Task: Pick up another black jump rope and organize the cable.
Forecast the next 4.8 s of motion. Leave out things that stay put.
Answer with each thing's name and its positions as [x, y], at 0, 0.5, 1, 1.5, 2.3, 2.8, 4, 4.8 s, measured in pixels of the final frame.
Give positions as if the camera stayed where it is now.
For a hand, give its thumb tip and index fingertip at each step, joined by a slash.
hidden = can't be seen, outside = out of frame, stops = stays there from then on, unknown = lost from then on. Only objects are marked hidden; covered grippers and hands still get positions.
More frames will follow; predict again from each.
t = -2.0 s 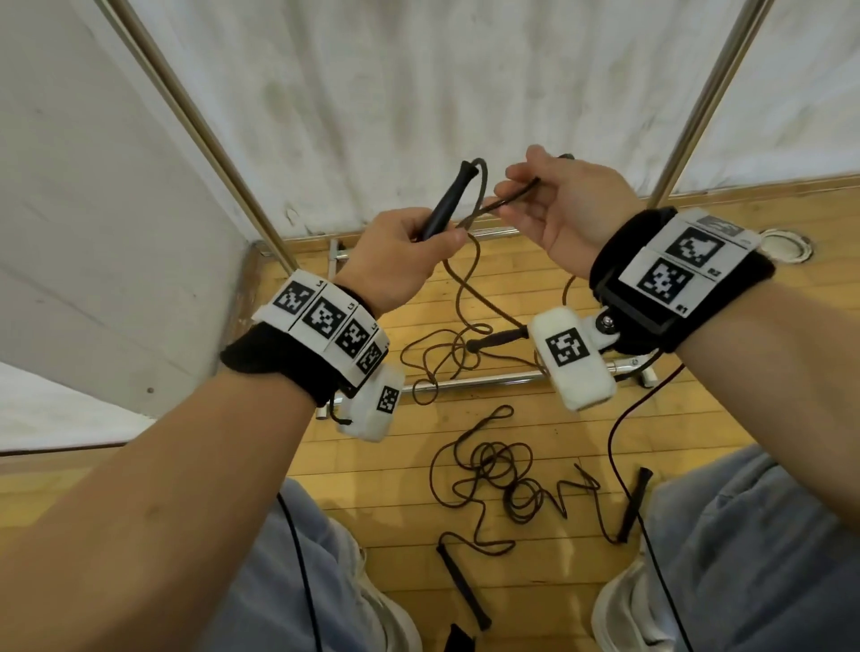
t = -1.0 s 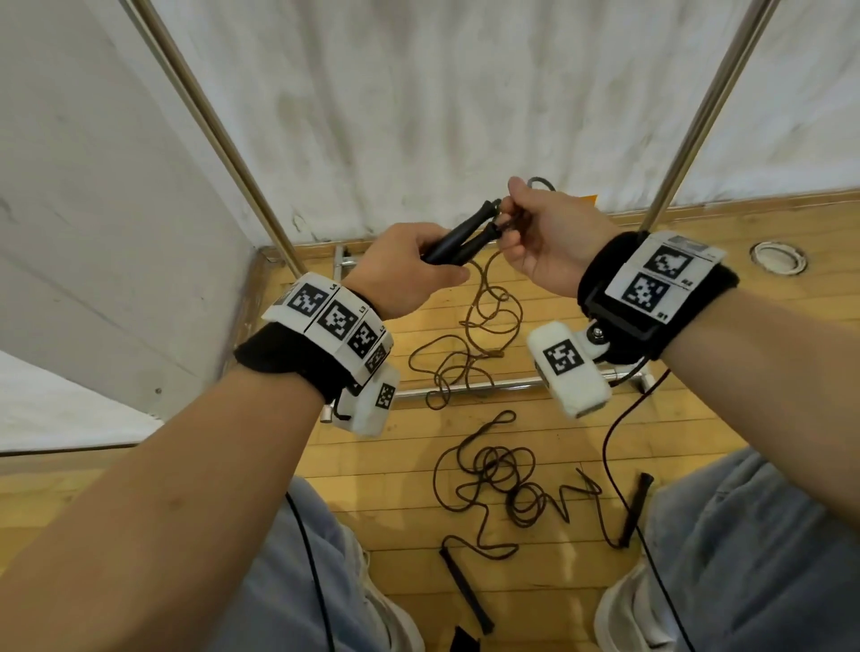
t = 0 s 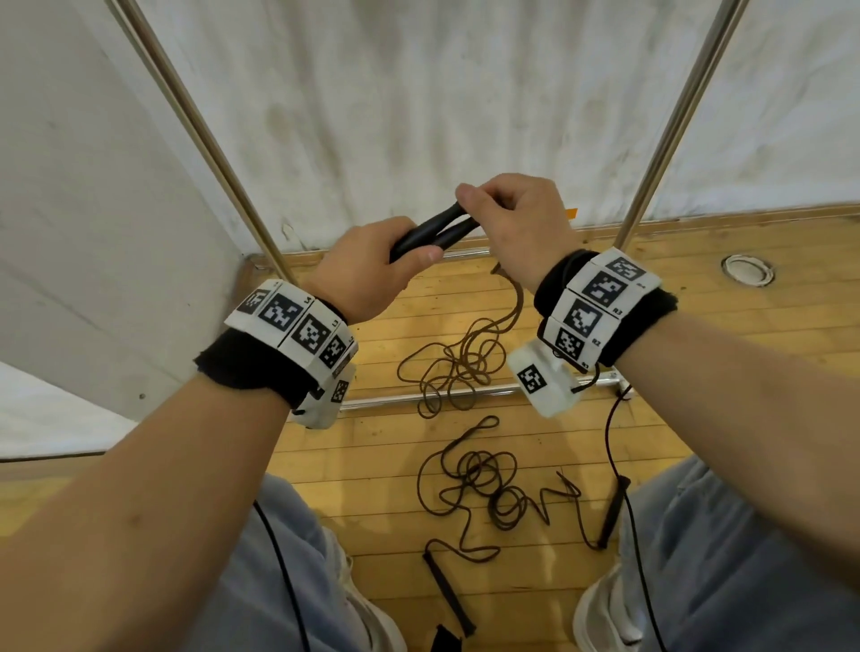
black jump rope: [434, 234] [457, 222] [433, 180] [392, 168] [389, 182] [291, 161] [459, 255] [394, 210]
left hand: [439, 243]/[426, 250] [447, 248]/[443, 230] [431, 212]/[435, 219] [416, 194]/[414, 206] [403, 204]/[416, 209] [313, 175]/[321, 180] [454, 282]/[465, 270] [396, 218]/[382, 221]
right hand: [460, 180]/[461, 211] [504, 151]/[494, 194] [487, 173]/[479, 217] [464, 237]/[449, 248] [407, 302]/[411, 333] [413, 299]/[423, 319] [489, 194]/[506, 238] [401, 281]/[445, 315]

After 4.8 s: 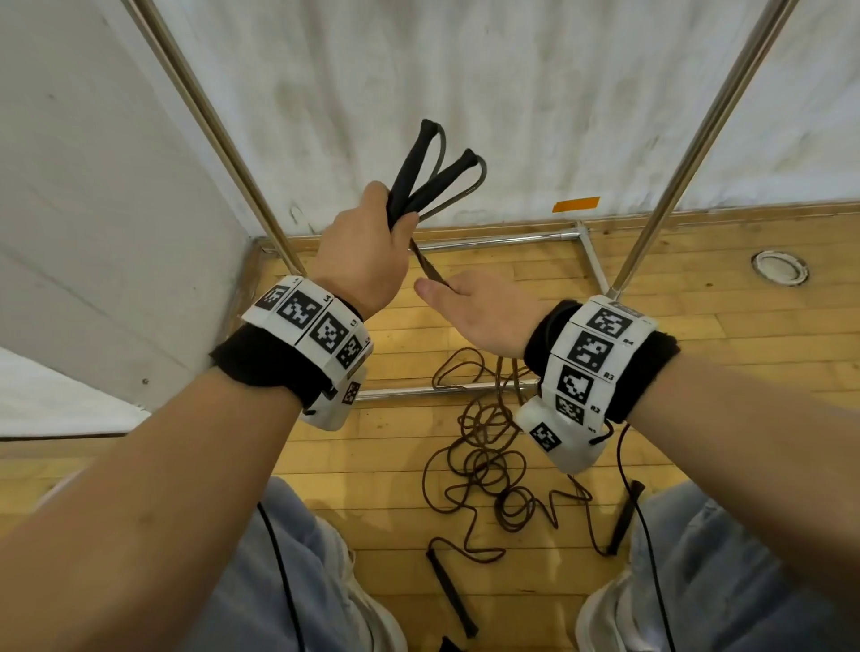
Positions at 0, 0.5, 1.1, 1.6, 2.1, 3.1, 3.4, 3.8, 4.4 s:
black jump rope: [407, 196] [395, 237] [432, 258] [470, 272] [443, 193] [410, 195] [416, 238] [462, 241] [459, 285]
left hand: [410, 205]/[394, 208] [399, 244]/[383, 251] [426, 269]/[417, 261] [449, 292]/[455, 279] [450, 213]/[418, 195] [422, 207]/[405, 194] [409, 252]/[402, 235] [448, 263]/[434, 255] [432, 299]/[427, 286]
right hand: [413, 276]/[460, 315] [440, 250]/[478, 295] [435, 228]/[455, 267] [494, 195]/[512, 223] [453, 229]/[466, 284] [458, 266]/[449, 285] [438, 263]/[451, 306] [443, 256]/[451, 300] [476, 219]/[494, 254]

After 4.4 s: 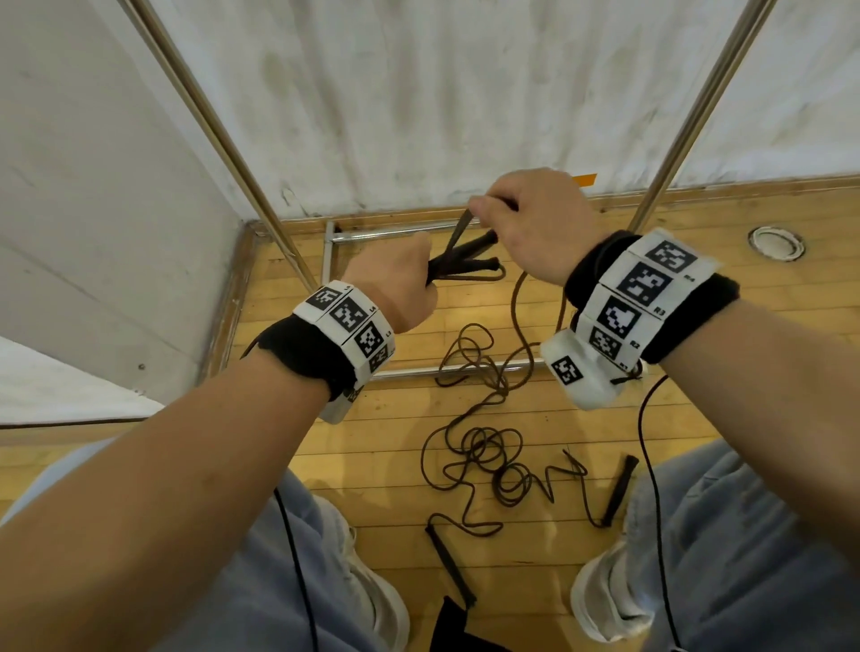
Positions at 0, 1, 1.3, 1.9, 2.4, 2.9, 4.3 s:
black jump rope: [453, 261] [431, 188] [416, 175] [430, 150] [405, 231] [449, 264] [431, 180]
left hand: [426, 276]/[421, 263] [438, 198]/[414, 178] [422, 180]/[405, 176] [442, 150]/[430, 157] [401, 244]/[394, 225] [464, 280]/[442, 257] [443, 183]/[425, 184]
right hand: [469, 191]/[487, 228] [445, 238]/[462, 282] [436, 244]/[444, 266] [431, 238]/[426, 265] [442, 226]/[471, 269] [449, 208]/[453, 249] [457, 222]/[476, 267]

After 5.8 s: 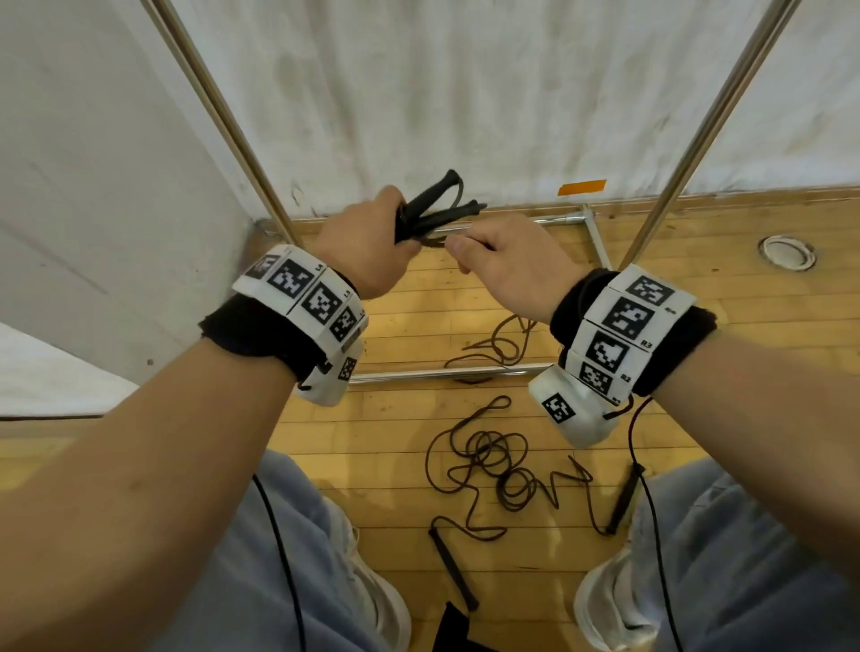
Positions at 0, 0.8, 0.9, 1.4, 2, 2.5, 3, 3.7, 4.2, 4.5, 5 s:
black jump rope: [414, 220] [479, 265] [481, 266] [461, 172] [449, 148] [461, 125] [411, 142] [443, 229] [474, 259] [485, 264] [459, 169]
left hand: [419, 235]/[402, 213] [495, 278]/[485, 267] [496, 278]/[486, 270] [482, 181]/[456, 188] [464, 153]/[444, 153] [477, 137]/[454, 137] [429, 147]/[410, 123] [451, 245]/[430, 226] [493, 274]/[474, 250] [506, 275]/[492, 263] [484, 171]/[459, 164]
right hand: [447, 228]/[462, 270] [478, 184]/[524, 224] [478, 183]/[520, 223] [482, 191]/[482, 219] [461, 214]/[461, 232] [443, 209]/[436, 235] [460, 189]/[475, 247] [465, 221]/[507, 265] [492, 183]/[498, 219] [501, 175]/[527, 218] [472, 181]/[484, 238]

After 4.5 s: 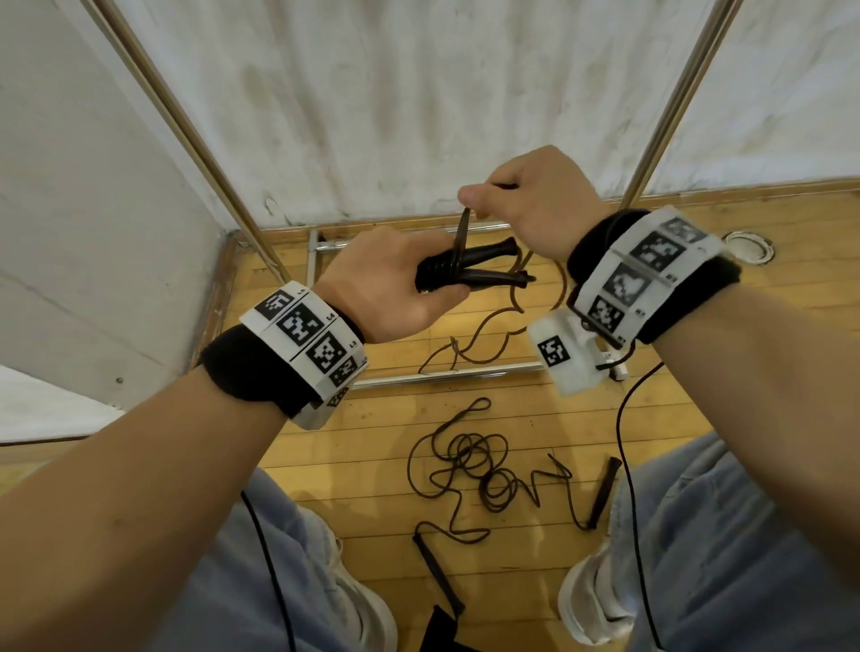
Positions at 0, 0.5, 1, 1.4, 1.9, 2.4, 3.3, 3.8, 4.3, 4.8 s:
black jump rope: [447, 269] [415, 177] [421, 169] [407, 155] [372, 182] [400, 218] [448, 266] [435, 209] [415, 181] [374, 182]
left hand: [468, 279]/[454, 268] [438, 178]/[415, 172] [444, 170]/[432, 168] [427, 152]/[414, 161] [393, 189]/[367, 164] [414, 234]/[391, 209] [462, 274]/[459, 236] [461, 219]/[429, 209] [439, 188]/[421, 181] [398, 196]/[373, 169]
right hand: [458, 182]/[486, 223] [431, 188]/[443, 244] [448, 211]/[443, 225] [409, 220]/[403, 253] [429, 203]/[449, 250] [430, 228]/[466, 261] [436, 216]/[480, 232] [450, 220]/[452, 239] [421, 234]/[413, 253] [426, 215]/[429, 258]

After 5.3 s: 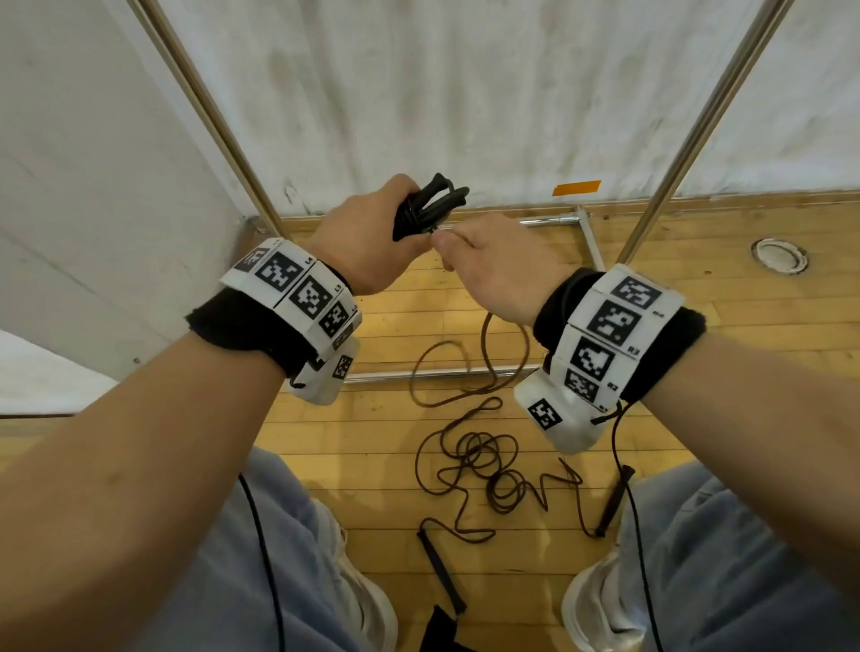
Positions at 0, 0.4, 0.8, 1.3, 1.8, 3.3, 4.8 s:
black jump rope: [417, 214] [436, 249] [483, 259] [448, 188] [453, 185] [401, 175] [471, 226]
left hand: [432, 229]/[419, 198] [452, 265]/[446, 240] [503, 274]/[492, 261] [472, 197]/[445, 173] [476, 191]/[458, 177] [419, 181]/[405, 160] [490, 238]/[467, 223]
right hand: [434, 226]/[449, 273] [450, 213]/[458, 252] [496, 169]/[503, 216] [471, 199]/[473, 210] [467, 215]/[462, 222] [437, 217]/[468, 258] [478, 174]/[487, 204]

